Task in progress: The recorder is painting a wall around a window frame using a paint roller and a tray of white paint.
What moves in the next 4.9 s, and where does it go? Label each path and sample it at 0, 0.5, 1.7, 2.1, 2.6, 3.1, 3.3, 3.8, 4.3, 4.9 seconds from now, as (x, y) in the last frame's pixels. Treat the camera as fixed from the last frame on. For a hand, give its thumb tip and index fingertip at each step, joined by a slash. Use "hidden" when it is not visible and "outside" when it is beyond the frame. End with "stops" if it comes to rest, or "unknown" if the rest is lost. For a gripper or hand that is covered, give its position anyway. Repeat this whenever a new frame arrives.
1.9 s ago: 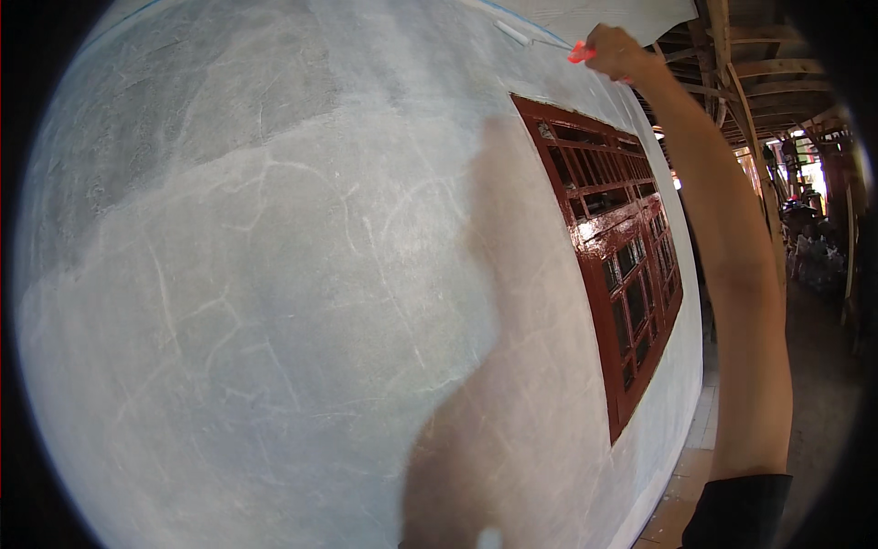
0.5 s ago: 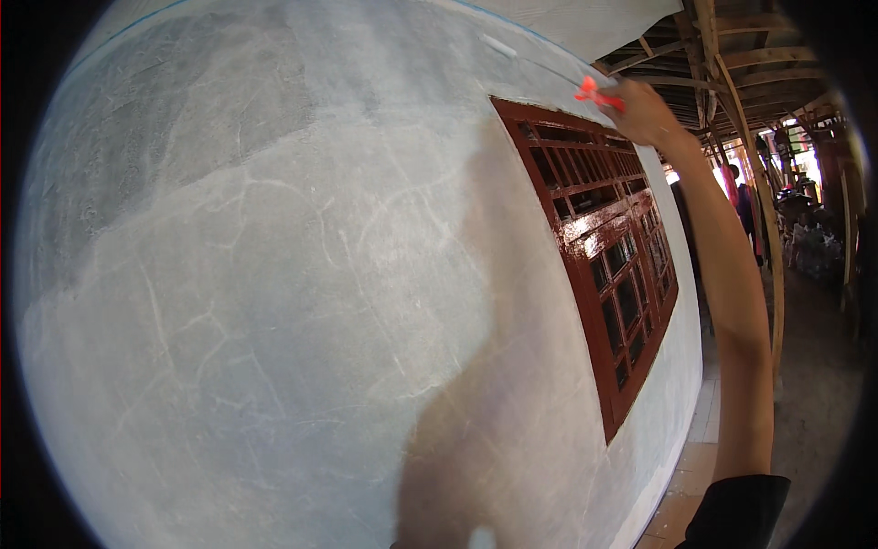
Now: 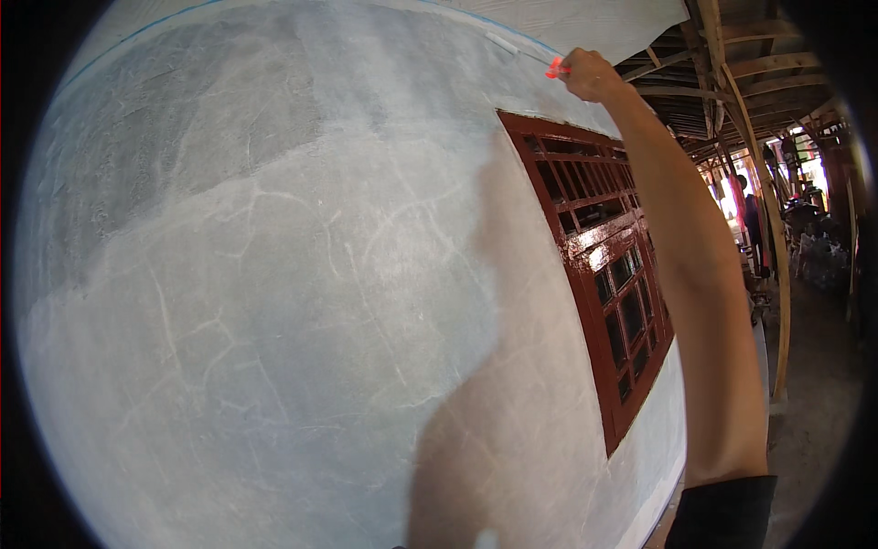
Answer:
paint roller with orange handle: (538, 59) (607, 154) (367, 388) (269, 403) (193, 432) (186, 462) (165, 449) (187, 427) (271, 417) (394, 199)
left hand: outside outside outside outside/(401, 534) (259, 544)/(294, 542) outside outside outside outside outside
right hand: (559, 74)/(564, 70) (671, 219)/(665, 195) (520, 544)/(539, 517) outside outside outside outside outside outside/(396, 544) (485, 353)/(484, 295)

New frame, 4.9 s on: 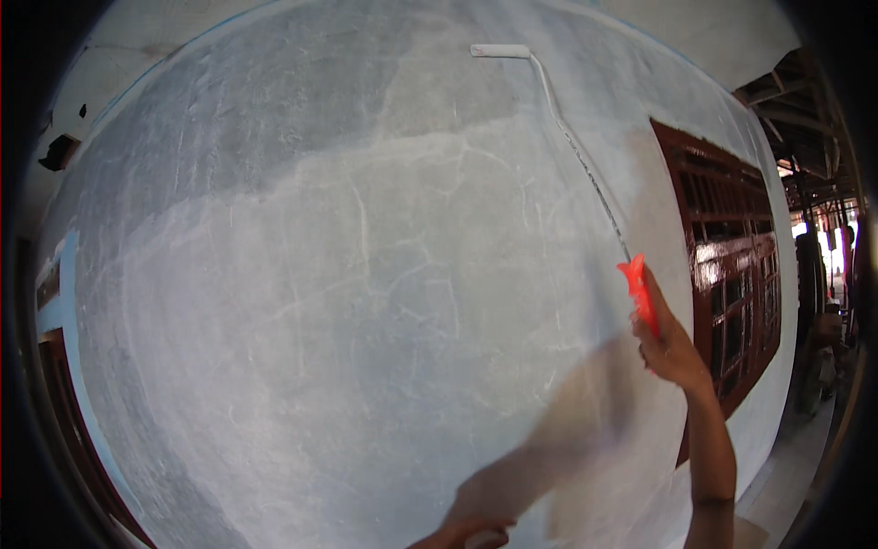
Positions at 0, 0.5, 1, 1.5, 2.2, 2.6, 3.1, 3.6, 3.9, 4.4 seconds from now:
paint roller with orange handle: (593, 178) (593, 108) (623, 152) (653, 171) (638, 234) (647, 250) (656, 265) (596, 122) (638, 258) (631, 247)
left hand: (503, 537)/(513, 517) outside outside/(512, 543) outside outside outside outside outside/(546, 541) outside/(551, 530) outside/(554, 522)
right hand: (638, 316)/(644, 272) (663, 175)/(664, 164) (702, 235)/(698, 217) (689, 271)/(683, 241) (680, 364)/(687, 337) (685, 373)/(688, 342) (703, 400)/(707, 360) (655, 209)/(660, 199) (687, 397)/(691, 361) (676, 373)/(682, 343)

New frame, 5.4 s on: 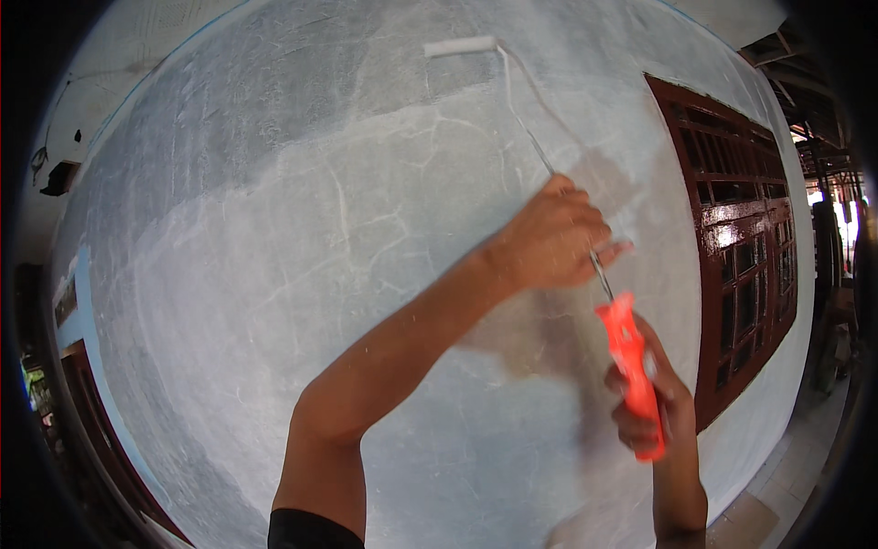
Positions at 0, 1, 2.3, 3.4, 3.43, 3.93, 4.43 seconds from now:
paint roller with orange handle: (571, 213) (583, 281) (659, 486) hidden hidden hidden hidden
left hand: (612, 250)/(581, 251) (631, 320)/(605, 336) (546, 477)/(549, 461) (568, 473)/(569, 459) (568, 473)/(568, 459) (573, 466)/(570, 457) (584, 463)/(581, 455)
right hand: (649, 357)/(622, 316) (650, 439)/(633, 401) outside unknown

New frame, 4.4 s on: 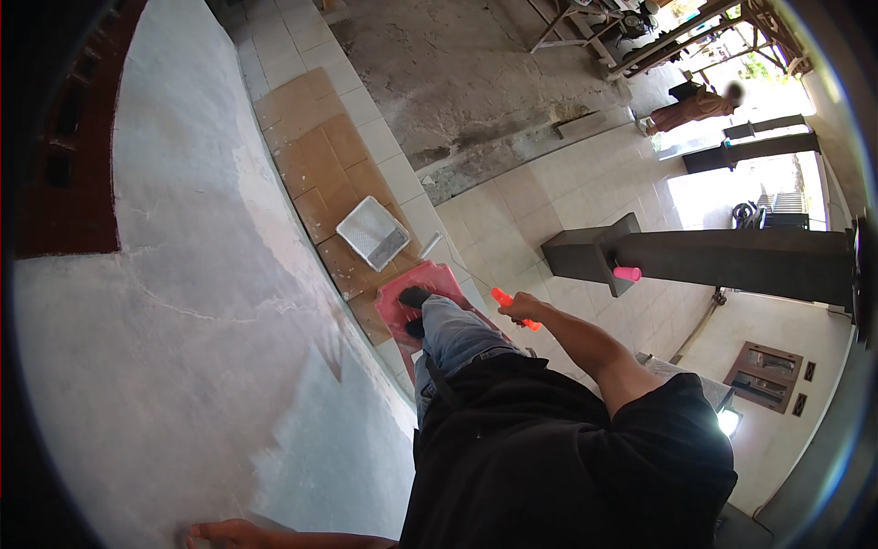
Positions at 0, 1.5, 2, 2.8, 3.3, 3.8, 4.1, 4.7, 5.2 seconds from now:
paint roller with orange handle: (471, 273) (464, 267) (470, 274) (487, 299) (482, 276) (473, 236) (474, 243) (453, 164) (397, 103)
left hand: (192, 529)/(185, 539) (174, 503)/(164, 519) (222, 458)/(215, 458) (271, 412)/(261, 404) (293, 369)/(287, 364) (322, 286)/(322, 289) (327, 267)/(327, 269) (320, 268)/(321, 271) (365, 210)/(370, 214)
right hand: (500, 312)/(513, 320) (490, 303)/(501, 310) (488, 313)/(499, 321) (505, 343)/(511, 345) (499, 321)/(505, 319) (475, 289)/(481, 291) (470, 297)/(475, 299) (472, 193)/(477, 196) (429, 113)/(434, 113)

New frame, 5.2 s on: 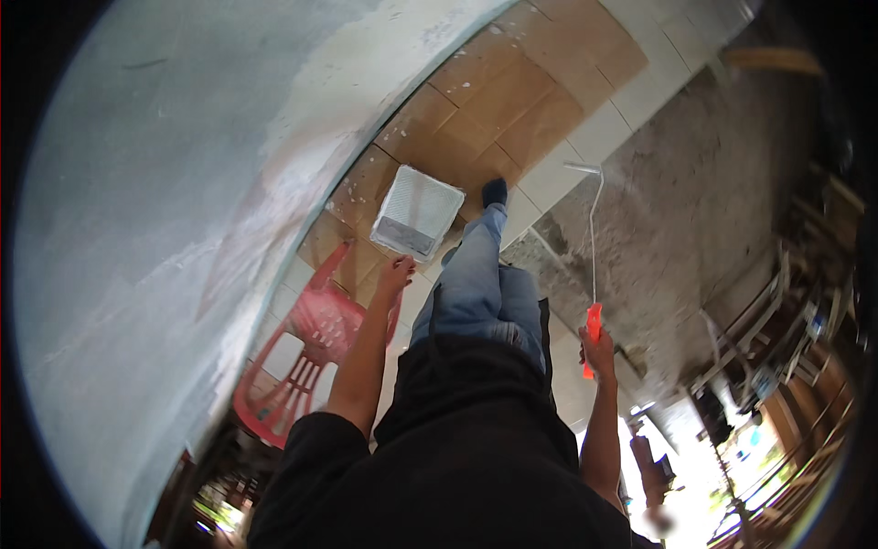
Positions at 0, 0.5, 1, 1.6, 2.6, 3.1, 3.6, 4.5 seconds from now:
paint roller with orange handle: (594, 261) (551, 191) (567, 183) (548, 183) (641, 251) (624, 207) (606, 204) (606, 217)
white paint tray: (417, 213) (417, 213) (411, 218) (415, 234) (524, 119) (525, 98) (508, 97) (537, 109)
left hand: (409, 260)/(410, 262) (459, 257)/(465, 260) (435, 233)/(440, 226) (415, 283)/(422, 279) (446, 181)/(461, 165) (435, 165)/(462, 152) (423, 165)/(435, 146) (442, 177)/(465, 155)
right hand: (578, 328)/(580, 332) (575, 264)/(581, 268) (597, 276)/(601, 273) (593, 268)/(598, 271) (664, 382)/(672, 375) (656, 339)/(651, 337) (660, 327)/(649, 341) (655, 350)/(648, 353)

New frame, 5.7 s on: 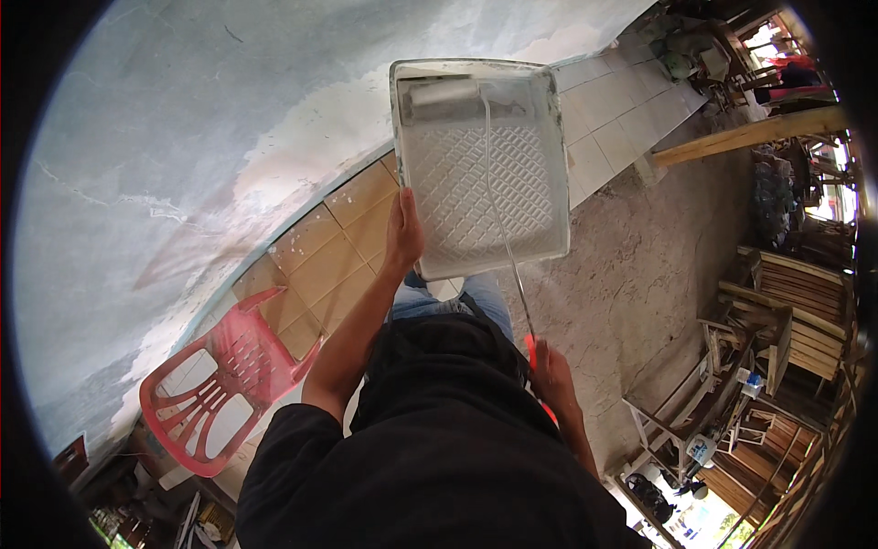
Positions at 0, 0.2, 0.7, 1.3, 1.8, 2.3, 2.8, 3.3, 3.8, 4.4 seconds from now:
paint roller with orange handle: (508, 247) (511, 262) (498, 272) (496, 258) (491, 262) (491, 241) (484, 247) (486, 252) stops
white paint tray: (480, 166) (481, 171) (486, 179) (497, 182) (474, 169) (474, 166) (473, 167) (461, 159) (472, 174) (459, 161)
left hand: (406, 191)/(416, 188) (409, 193)/(420, 189) (417, 200)/(428, 200) (425, 193)/(435, 199) (405, 188)/(423, 191) (402, 190)/(420, 194) (398, 192)/(418, 192) (388, 189)/(407, 186) (400, 196)/(415, 197) (389, 194)/(405, 192)
right hand: (541, 346)/(534, 374) (546, 351)/(536, 378) (535, 354)/(526, 379) (529, 345)/(518, 369) (530, 358)/(524, 361) (529, 341)/(520, 339) (530, 351)/(520, 346) (544, 353)/(527, 357) (529, 344)/(514, 356) (535, 351)/(526, 366)

